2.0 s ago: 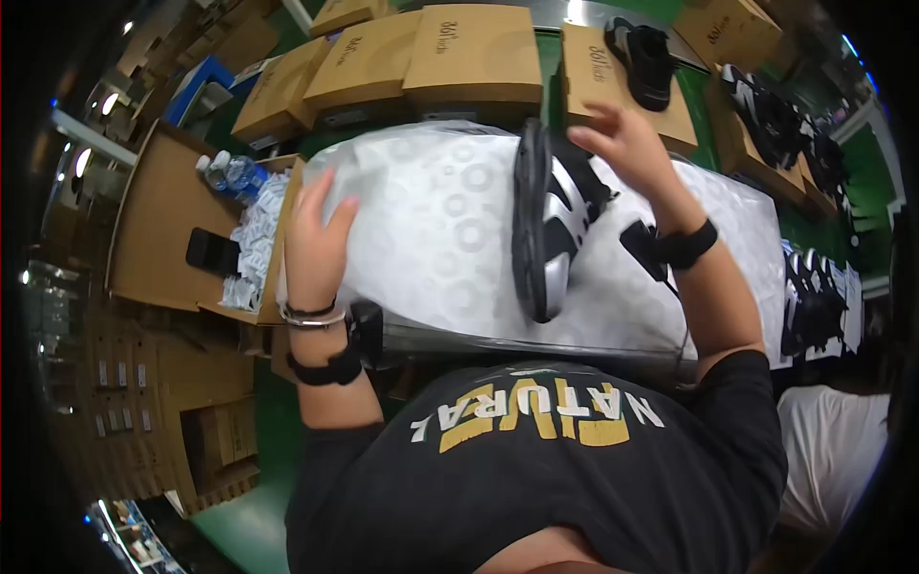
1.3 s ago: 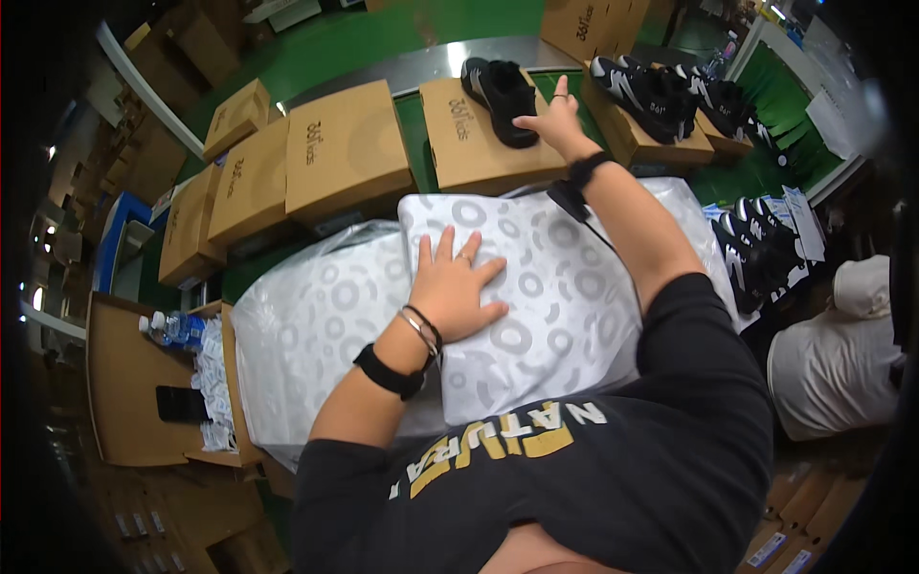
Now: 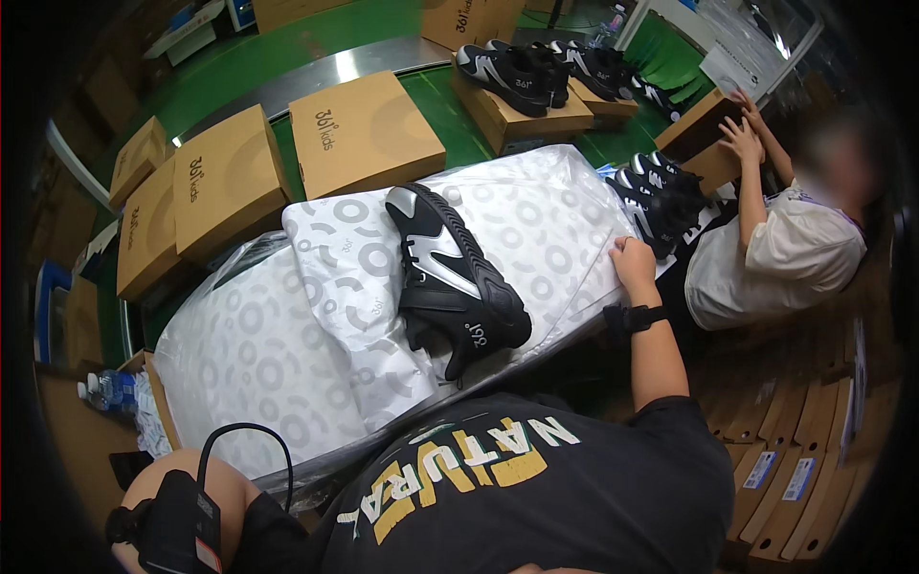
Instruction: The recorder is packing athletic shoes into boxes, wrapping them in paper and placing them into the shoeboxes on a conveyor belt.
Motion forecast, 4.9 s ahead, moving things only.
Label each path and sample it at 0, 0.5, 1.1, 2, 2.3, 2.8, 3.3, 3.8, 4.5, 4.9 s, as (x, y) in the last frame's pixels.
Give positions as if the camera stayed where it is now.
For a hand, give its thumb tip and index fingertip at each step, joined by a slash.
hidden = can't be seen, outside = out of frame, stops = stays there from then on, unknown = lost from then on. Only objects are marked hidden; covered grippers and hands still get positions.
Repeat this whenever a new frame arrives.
patterned wrapping paper sheet: (366, 287) (366, 284) (413, 288) (399, 271) (336, 130) (320, 151) (320, 151) (320, 151) hidden hidden
brown 361 kids shoebox: (366, 133) (366, 133) (362, 115) (342, 129) (342, 129) (338, 156) (317, 145) (324, 154) (296, 145) (307, 156)
brown 361 kids shoebox: (520, 118) (520, 118) (520, 118) (520, 118) (520, 118) (520, 118) (520, 118) (520, 118) (520, 118) (495, 116)
right hand: (611, 251)/(618, 242) (616, 220)/(613, 209) (424, 138)/(422, 93) (481, 295)/(449, 253) (391, 124)/(381, 133) (377, 188)/(372, 183) (380, 188)/(368, 166) (430, 198)/(420, 182) (369, 192)/(358, 144) (473, 125)/(505, 141)

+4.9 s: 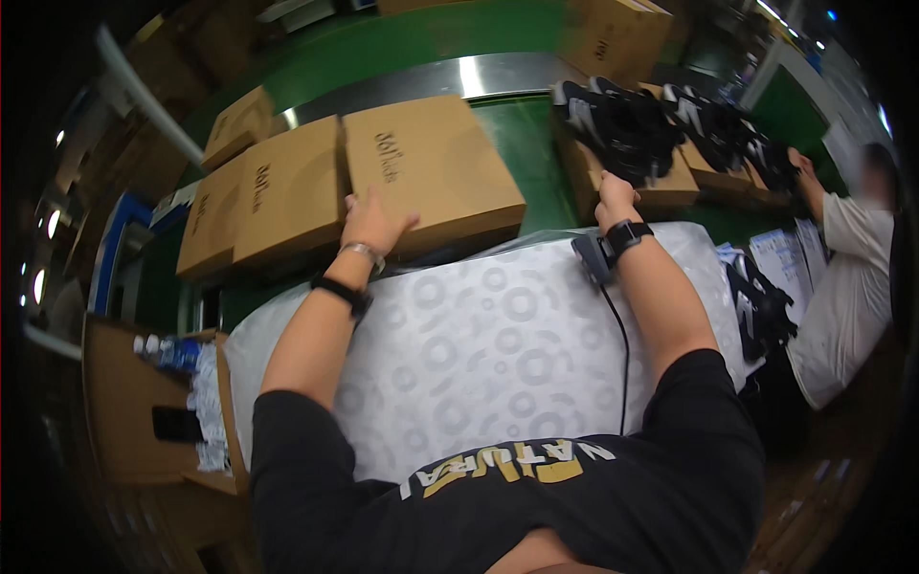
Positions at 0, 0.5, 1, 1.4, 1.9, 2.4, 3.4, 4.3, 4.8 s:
brown 361 kids shoebox: (431, 169) (415, 165) (410, 167) (371, 181) stops
black and silver sneaker: (603, 132) (603, 132) (603, 132) (499, 137) (511, 145) (507, 138) (471, 332) hidden hidden
black and silver sneaker: (645, 125) (645, 125) (645, 125) (645, 125) (559, 134) (539, 118) (539, 118) (539, 118) (581, 274)
patterned wrapping paper sheet: (488, 344) (488, 344) (488, 344) (488, 344) (488, 344) (488, 344) (367, 366) (523, 339) (495, 369)
brown 361 kids shoebox: (635, 175) (545, 176) stops
left hand: (411, 219)/(377, 183) (367, 246)/(352, 195) (365, 240)/(350, 194) (514, 119)/(494, 97) (509, 89)/(501, 94) (462, 228)/(455, 208) (293, 412)/(261, 408) (511, 365)/(519, 317) (498, 356)/(500, 292)
right hand: (608, 174)/(636, 197) (564, 207)/(554, 180) (787, 536)/(776, 557) (778, 363)/(757, 376) (546, 87)/(543, 85) (524, 141)/(500, 115) (454, 274)/(460, 248) (542, 143)/(580, 98) (600, 368)/(610, 350)

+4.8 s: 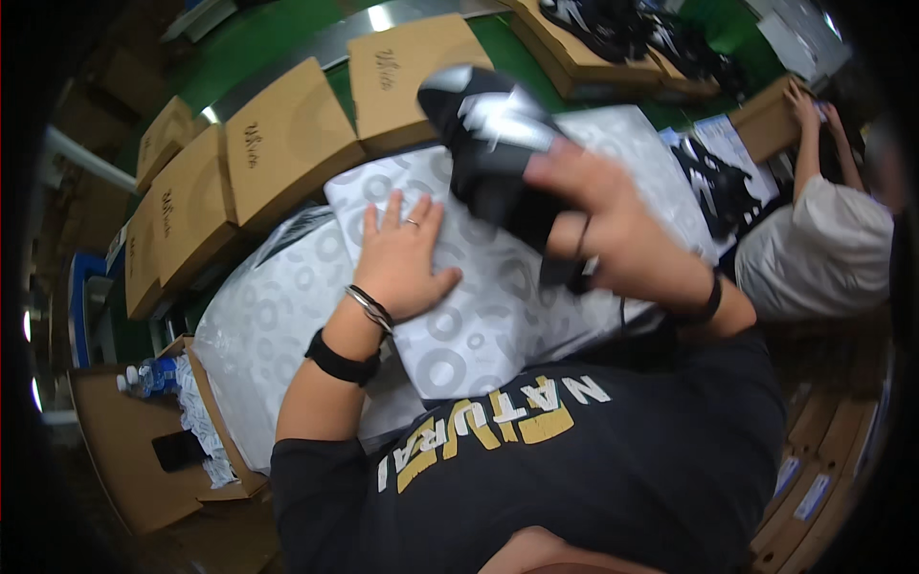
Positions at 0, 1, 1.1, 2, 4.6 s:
black and silver sneaker: (505, 158) (519, 259) (519, 259) hidden hidden
patterned wrapping paper sheet: (459, 294) (431, 285) (432, 288) (454, 272) (454, 272)
brown 361 kids shoebox: (414, 75) (414, 75) (414, 75) (421, 77) (416, 118)
left hand: (450, 269)/(437, 206) (444, 253)/(440, 201) (444, 249)/(440, 197) (337, 129)/(332, 145) (191, 246)/(190, 242)
right hand: (551, 249)/(554, 227) (679, 204)/(677, 198) (682, 193)/(679, 187) (448, 114)/(429, 85) (516, 116)/(529, 110)

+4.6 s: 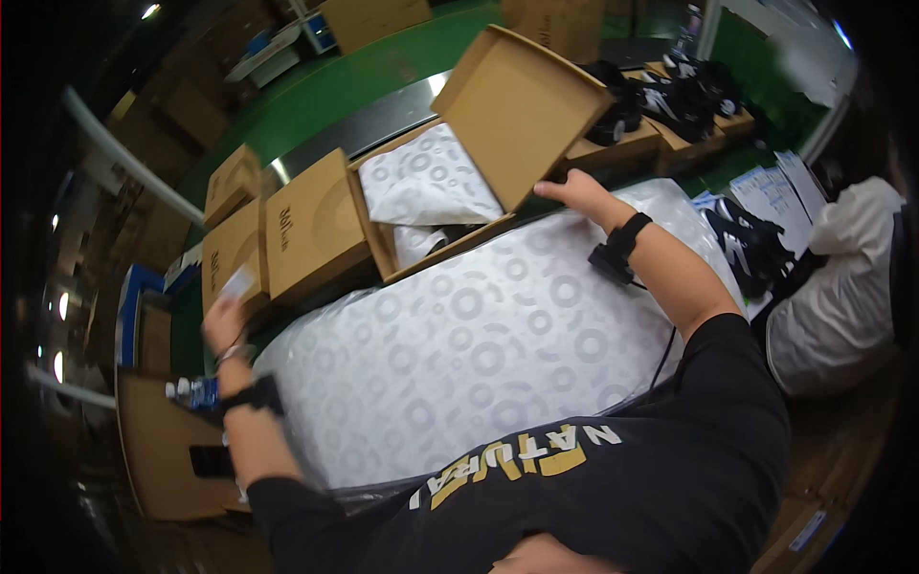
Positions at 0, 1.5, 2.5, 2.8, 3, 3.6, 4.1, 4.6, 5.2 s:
black and silver sneaker: (606, 118) (606, 118) (360, 261) (417, 373) (428, 363) hidden hidden hidden hidden
black and silver sneaker: (626, 100) (626, 100) (626, 100) (626, 100) (626, 100) (626, 100) (626, 100) (626, 100) (453, 150)
patterned wrapping paper sheet: (481, 344) (481, 344) (481, 344) (377, 394) (374, 395) (428, 307) (428, 305) (505, 325) (501, 332)
left hand: (242, 301)/(241, 297) (341, 227)/(329, 212) (341, 295)/(310, 273) (338, 424)/(326, 422) (313, 438)/(292, 443) (508, 444)/(516, 363) (504, 398)/(506, 333) (475, 355)/(459, 303) (477, 362)/(472, 313)
right hand: (539, 195)/(553, 185) (523, 94)/(510, 74) (373, 170)/(370, 140) (426, 274)/(413, 269) (450, 285)/(435, 277) (436, 248)/(413, 171) (453, 263)/(468, 197) (580, 265)/(567, 223) (456, 135)/(457, 126)

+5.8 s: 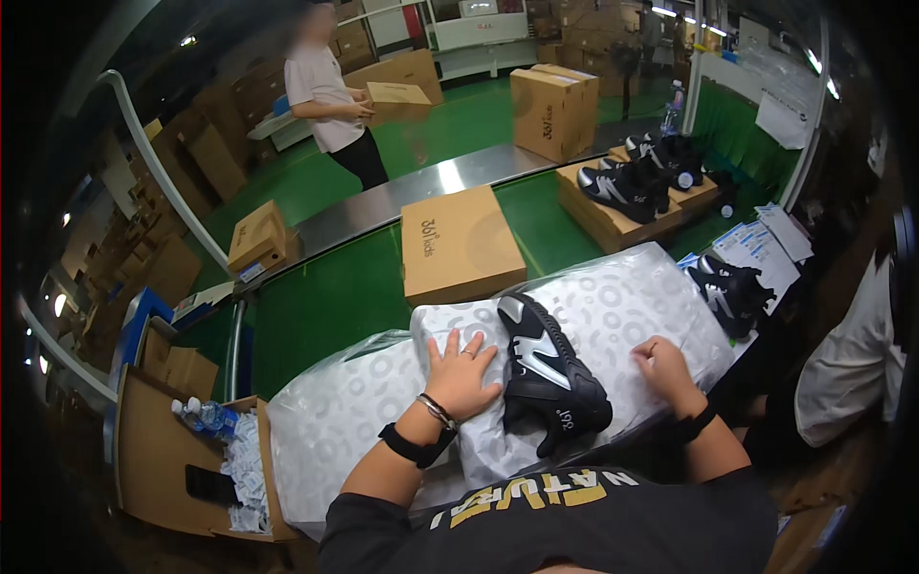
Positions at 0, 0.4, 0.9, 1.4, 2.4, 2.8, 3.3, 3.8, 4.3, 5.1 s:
patterned wrapping paper sheet: (481, 380) (486, 377) (484, 382) (484, 386) (578, 333) (511, 383) (499, 373) (499, 373) (499, 373) (509, 382)
brown 361 kids shoebox: (459, 244) (459, 244) (459, 244) (459, 244) (459, 244) (459, 244) (426, 255) (457, 240) (455, 232) (455, 260)
left hand: (497, 387)/(491, 349) (499, 383)/(493, 345) (499, 384)/(491, 347) (500, 384)/(492, 348) (515, 365)/(503, 311) (471, 311)/(449, 301) (376, 288)/(376, 297) (447, 282)/(451, 300) (430, 269)/(447, 272) (459, 409)/(453, 366)
right hand: (636, 361)/(636, 355) (685, 342)/(688, 339) (661, 338)/(664, 336) (668, 332)/(668, 333) (590, 338)/(583, 329) (552, 413)/(543, 406) (520, 269)/(523, 244) (509, 270)/(496, 259) (493, 263)/(471, 238) (584, 395)/(566, 351)

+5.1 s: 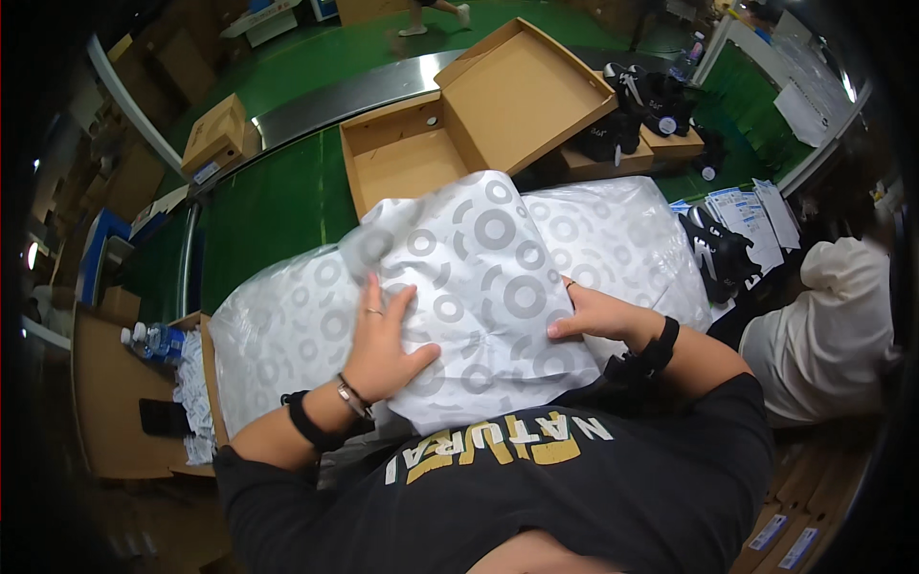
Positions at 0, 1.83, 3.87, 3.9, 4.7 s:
patterned wrapping paper sheet: (467, 301) (401, 161) hidden hidden hidden
black and silver sneaker: (592, 143) (592, 143) (478, 107) (474, 102) (445, 120)
black and silver sneaker: (623, 129) (623, 129) (500, 119) (496, 117) (484, 103)
left hand: (408, 331)/(404, 281) (213, 392)/(211, 391) (466, 102)/(457, 92) (461, 101)/(453, 91) (396, 199)/(389, 187)
right hand: (549, 333)/(534, 276) (501, 270)/(481, 226) (481, 96)/(474, 83) (479, 94)/(476, 83) (446, 143)/(429, 130)

